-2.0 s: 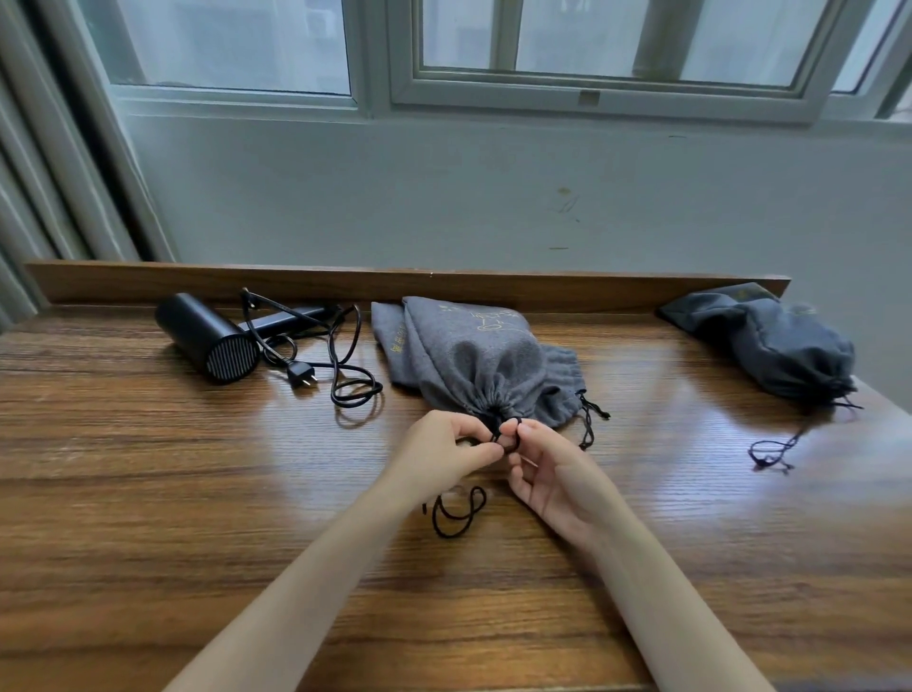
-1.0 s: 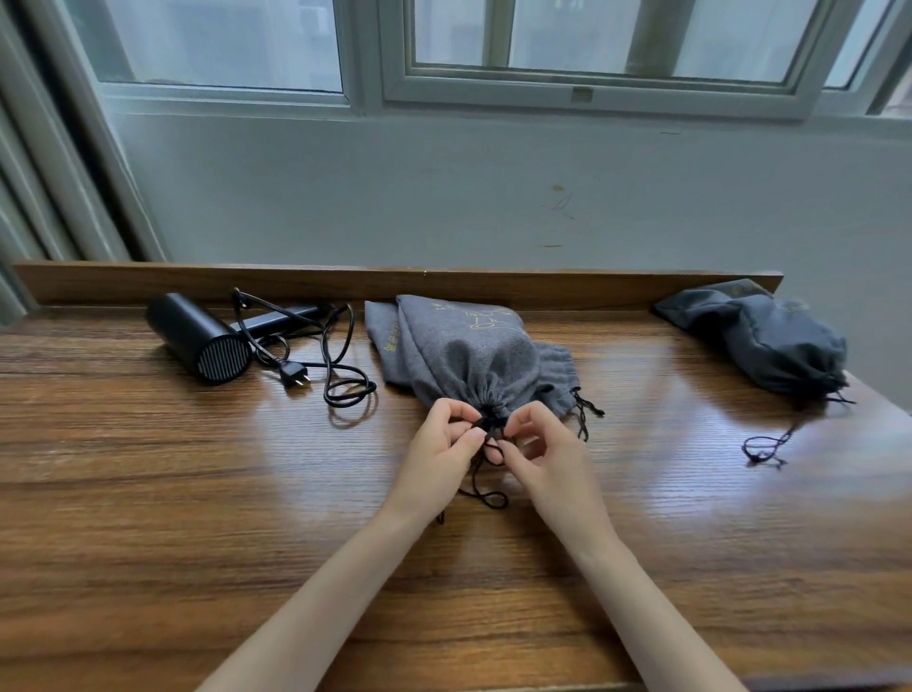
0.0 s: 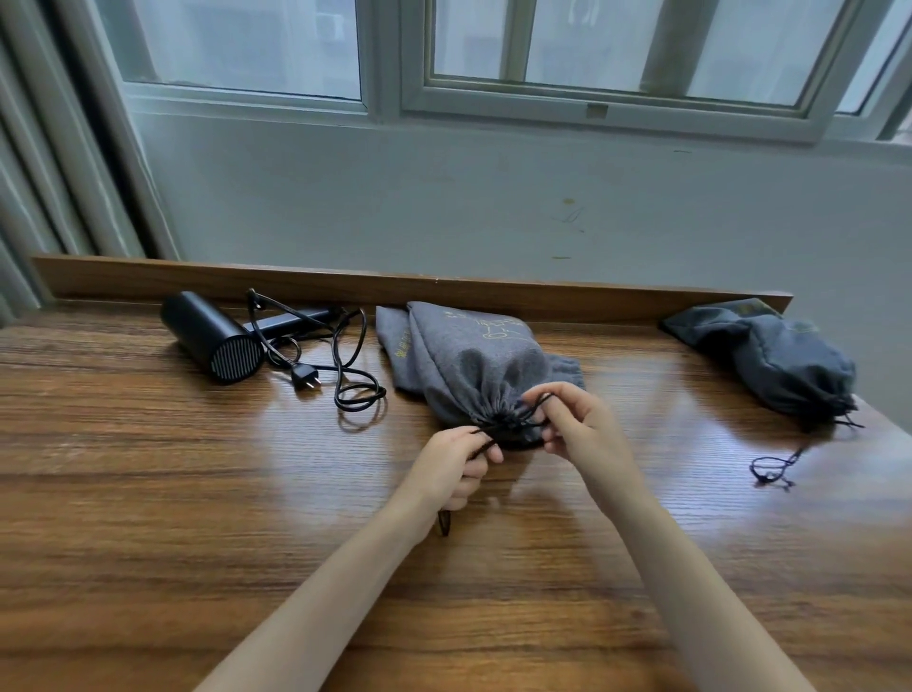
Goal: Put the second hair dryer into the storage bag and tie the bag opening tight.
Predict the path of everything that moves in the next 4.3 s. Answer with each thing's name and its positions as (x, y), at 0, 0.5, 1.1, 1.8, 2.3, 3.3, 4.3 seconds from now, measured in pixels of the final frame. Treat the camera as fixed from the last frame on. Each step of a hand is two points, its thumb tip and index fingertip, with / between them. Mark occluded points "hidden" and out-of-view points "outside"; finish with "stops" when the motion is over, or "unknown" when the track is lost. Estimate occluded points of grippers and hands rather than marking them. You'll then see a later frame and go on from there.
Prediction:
filled gray drawstring bag: (482, 362) (478, 364) (483, 365) (498, 369) (506, 381) (510, 334) (727, 306)
left hand: (481, 434)/(498, 459) (470, 425)/(454, 446) (453, 405)/(463, 428) (440, 418)/(447, 455) (430, 420)/(438, 452) (497, 342)/(443, 350) (721, 344)/(656, 326)
right hand: (543, 400)/(523, 403) (520, 424)/(525, 468) (559, 416)/(571, 436) (541, 428)/(543, 435) (541, 442)/(550, 441) (527, 330)/(528, 361) (737, 335)/(733, 333)

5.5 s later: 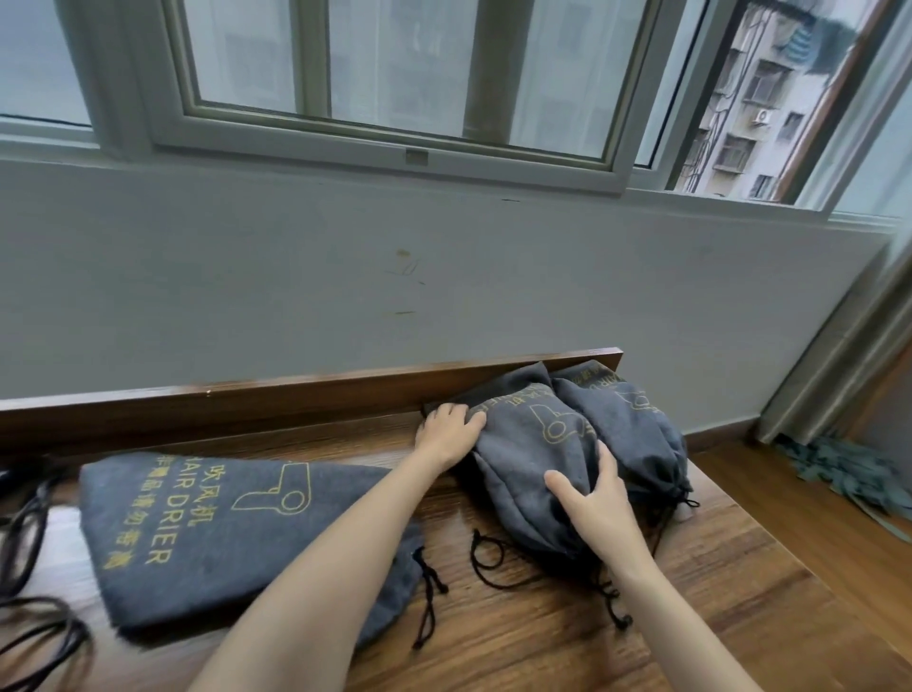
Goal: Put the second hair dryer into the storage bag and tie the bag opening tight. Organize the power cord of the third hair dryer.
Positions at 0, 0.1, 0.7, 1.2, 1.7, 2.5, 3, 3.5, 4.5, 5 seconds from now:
flat empty gray storage bags: (228, 535) (228, 535) (277, 521) (221, 601) (342, 458) (298, 505) (404, 532) stops
black folding hair dryer: (14, 478) (14, 478) (14, 478) (14, 478) (14, 478) outside outside (27, 497) (23, 552) outside
black power cord with plug: (31, 599) (31, 599) (31, 599) (31, 599) (31, 599) (31, 599) (75, 629) (139, 688) outside outside
left hand: (479, 414)/(468, 413) (467, 424)/(469, 417) (71, 668)/(103, 607) (127, 581)/(124, 584) (238, 467)/(224, 429) outside outside outside (2, 510)/outside outside
right hand: (544, 473)/(592, 436) (545, 474)/(593, 440) (210, 599)/(207, 551) (216, 524)/(203, 546) (359, 387)/(364, 365) (169, 556)/(198, 499) (196, 478)/(200, 422) (130, 544)/(131, 494) (91, 516)/(90, 537) outside

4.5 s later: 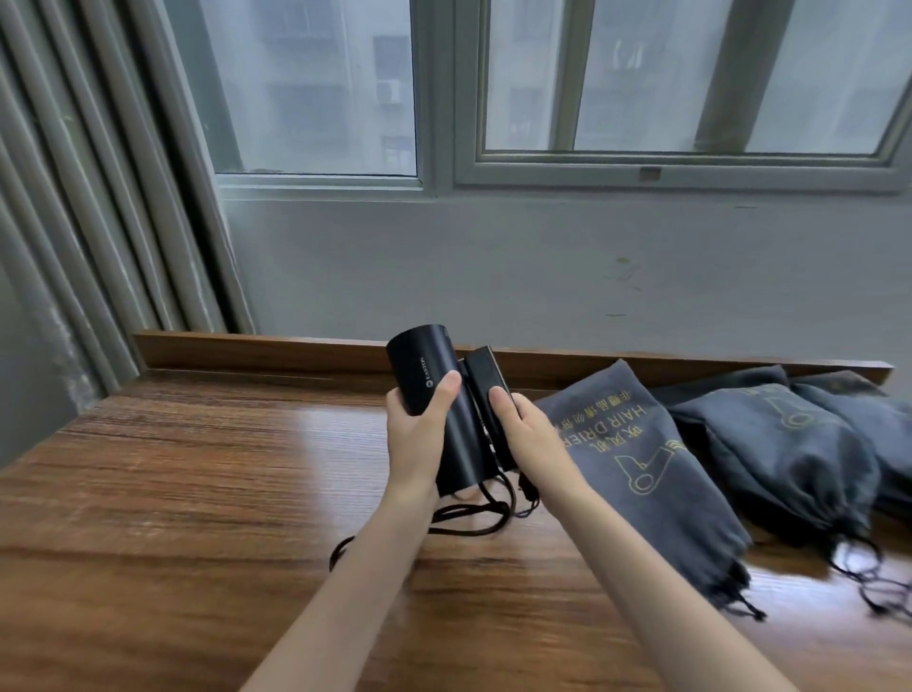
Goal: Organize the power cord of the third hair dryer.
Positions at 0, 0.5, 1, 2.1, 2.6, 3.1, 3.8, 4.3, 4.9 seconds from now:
black folding hair dryer: (445, 407) (332, 393) (304, 450) (325, 452) stops
black power cord with plug: (470, 517) (503, 525) (547, 490) (535, 531) (532, 508) (559, 463) (555, 506) (530, 498) (514, 516)
left hand: (456, 375)/(430, 379) (307, 360)/(323, 381) (290, 419)/(288, 446) (324, 430)/(276, 436) (479, 432)/(484, 425) (480, 493)/(503, 430) (553, 479)/(556, 459) (536, 488)/(540, 465) (480, 466)/(500, 455)
right hand: (486, 390)/(475, 406) (467, 485)/(473, 486) (549, 465)/(557, 471) (529, 439)/(528, 431) (512, 410)/(493, 393) (648, 235)/(644, 280) (560, 460)/(529, 455) (538, 496)/(525, 494) (535, 491)/(514, 494)

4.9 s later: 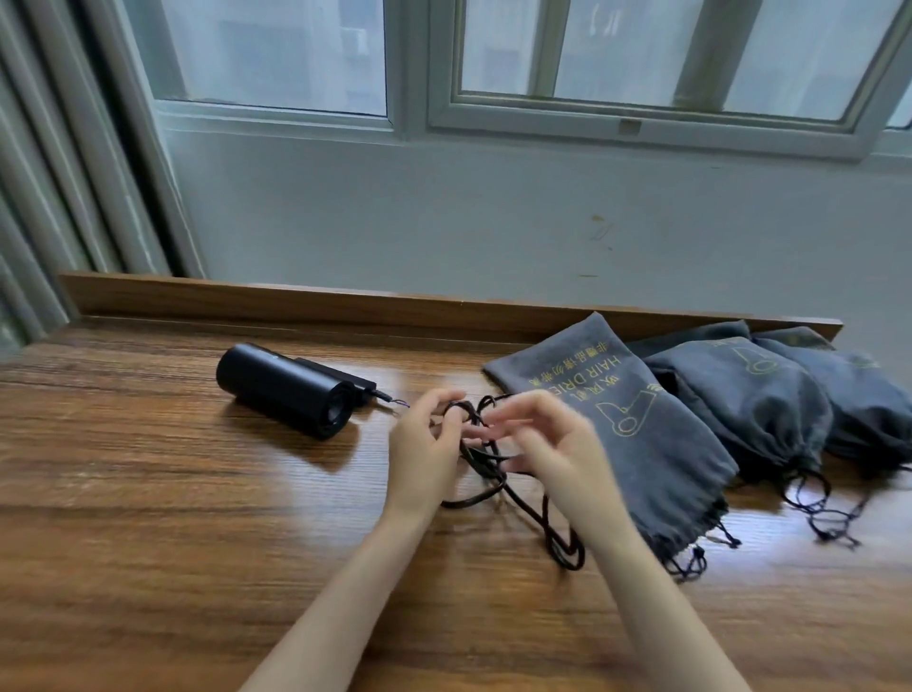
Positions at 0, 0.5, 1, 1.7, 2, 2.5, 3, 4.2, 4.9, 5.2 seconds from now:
black power cord with plug: (487, 457) (474, 446) (522, 471) (460, 450) (453, 464) (453, 472) (461, 450) (468, 434) (450, 450) (461, 445)
left hand: (453, 407)/(475, 394) (417, 397)/(439, 378) (513, 449)/(528, 422) (439, 404)/(432, 437) (465, 452)/(453, 411) (447, 455)/(453, 408) (461, 452)/(467, 406) (472, 440)/(489, 419) (430, 384)/(458, 388) (461, 400)/(471, 404)
right hand: (511, 428)/(490, 428) (488, 431)/(464, 404) (563, 375)/(528, 392) (624, 379)/(643, 355) (615, 454)/(602, 408) (555, 483)/(536, 418) (575, 411)/(552, 411) (550, 398)/(531, 385) (505, 427)/(488, 416) (532, 407)/(515, 397)

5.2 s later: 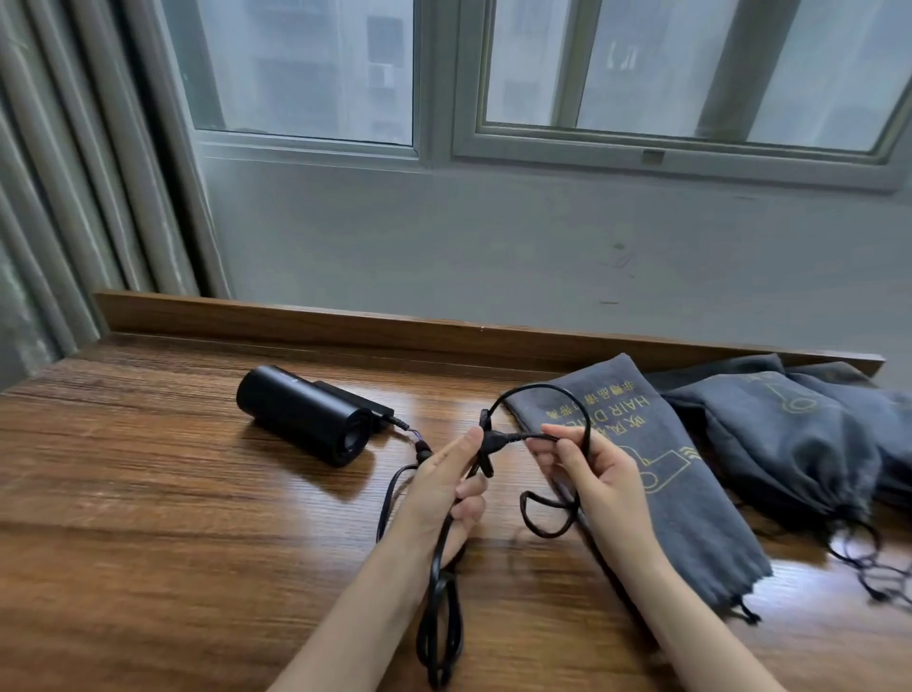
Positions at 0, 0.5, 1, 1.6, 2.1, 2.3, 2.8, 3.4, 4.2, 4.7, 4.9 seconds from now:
black power cord with plug: (482, 478) (484, 482) (486, 509) (480, 484) (484, 502) (476, 505) (461, 495) (465, 486) (483, 491) (500, 452) (498, 444)
left hand: (484, 433)/(494, 436) (493, 435)/(515, 431) (523, 470)/(533, 447) (456, 429)/(476, 440) (477, 438)/(492, 459) (480, 435)/(502, 459) (424, 428)/(443, 445) (433, 421)/(447, 428) (457, 428)/(481, 461) (431, 409)/(452, 415) (392, 393)/(416, 399)
right hand: (557, 442)/(540, 431) (505, 489)/(503, 474) (532, 449)/(518, 440) (722, 388)/(682, 394) (563, 439)/(565, 430) (485, 482)/(506, 481) (576, 456)/(551, 450) (609, 427)/(591, 439) (564, 417)/(551, 434) (681, 411)/(672, 411) (696, 426)/(686, 425)

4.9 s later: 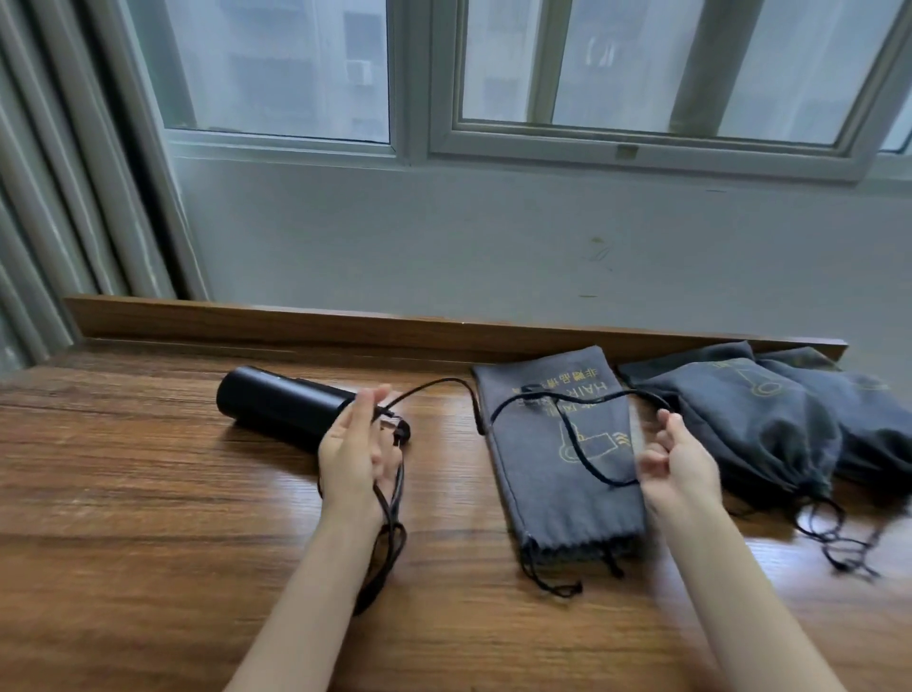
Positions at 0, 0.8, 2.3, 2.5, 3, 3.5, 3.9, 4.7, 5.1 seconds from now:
black power cord with plug: (477, 435) (515, 480) (502, 472) (510, 458) (492, 437) (526, 444) (477, 455) (455, 461) (456, 457)
left hand: (370, 389)/(394, 394) (523, 507)/(530, 462) (491, 445)/(466, 444) (520, 488)/(489, 496) (377, 404)/(400, 418) (531, 446)/(536, 439) (366, 345)/(394, 366) (340, 363)/(359, 381) (456, 449)/(489, 408)
right hand: (668, 412)/(658, 411) (590, 388)/(566, 400) (501, 451)/(496, 474) (512, 444)/(523, 472) (575, 411)/(563, 429) (546, 416)/(538, 436) (564, 412)/(549, 440) (554, 414)/(536, 438) (541, 419)/(524, 440)

